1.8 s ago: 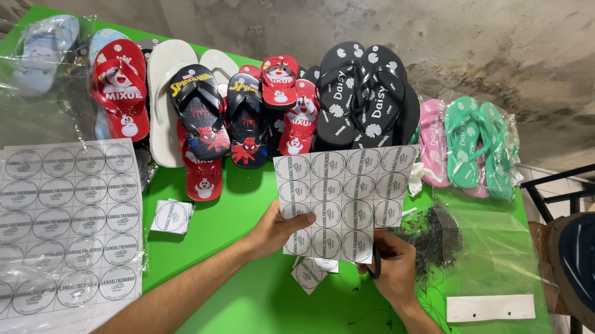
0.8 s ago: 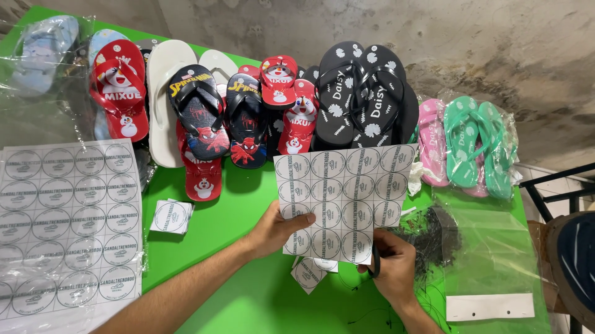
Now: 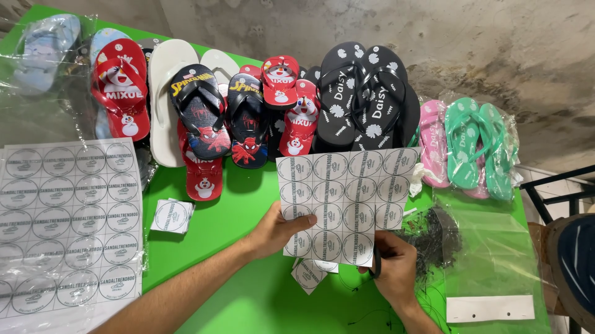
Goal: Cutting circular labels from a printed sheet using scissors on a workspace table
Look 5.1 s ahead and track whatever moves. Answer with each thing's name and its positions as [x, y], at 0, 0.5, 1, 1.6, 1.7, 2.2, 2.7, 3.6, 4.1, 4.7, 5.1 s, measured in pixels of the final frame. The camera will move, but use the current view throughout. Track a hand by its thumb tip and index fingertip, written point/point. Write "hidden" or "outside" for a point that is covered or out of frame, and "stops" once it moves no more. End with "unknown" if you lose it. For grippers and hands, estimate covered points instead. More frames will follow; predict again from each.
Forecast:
left hand: [316, 217]/[327, 205] [316, 218]/[328, 204] [317, 219]/[327, 205] [318, 219]/[328, 206] [317, 219]/[328, 206] [317, 219]/[327, 205] [318, 220]/[327, 210] [319, 223]/[327, 211] [318, 223]/[326, 212] [318, 226]/[325, 216] [319, 227]/[325, 220]

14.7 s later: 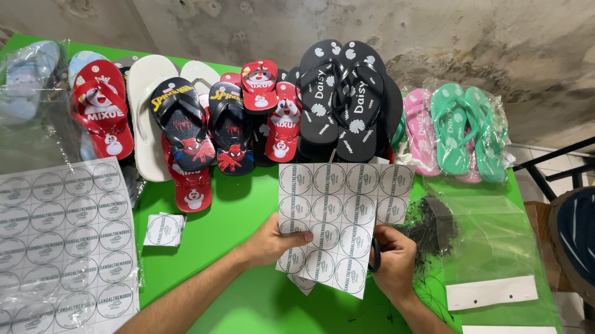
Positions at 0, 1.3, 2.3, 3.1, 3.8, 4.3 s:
printed label sheet with a cut-out corner: [342, 223] [342, 225] [342, 226] [343, 225] [329, 204] [340, 229]
black-handled scissors: [377, 251] [377, 251] [378, 252] [378, 251] [383, 235] [430, 233]
left hand: [313, 237]/[322, 227] [314, 238]/[323, 229] [315, 239]/[323, 234] [314, 238]/[323, 231] [291, 228]/[303, 214] [287, 240]/[294, 237]
right hand: [354, 242]/[359, 232] [357, 244]/[360, 234] [358, 244]/[361, 235] [357, 242]/[363, 232] [364, 236]/[365, 227] [429, 238]/[405, 227]

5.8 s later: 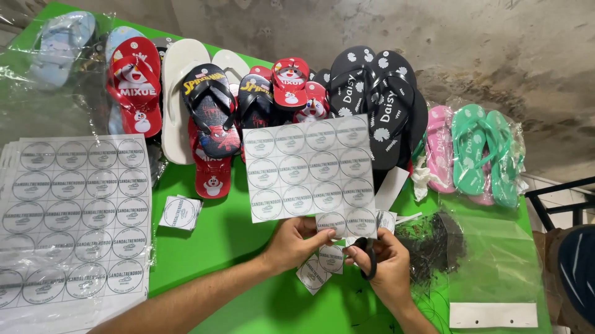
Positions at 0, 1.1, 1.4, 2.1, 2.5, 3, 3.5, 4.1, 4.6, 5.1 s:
black-handled scissors: [371, 245] [352, 256] stops
right hand: [347, 250]/[355, 236] [336, 261]/[337, 258] [337, 260]/[337, 257] [338, 261]/[339, 257] [339, 261]/[340, 258] stops

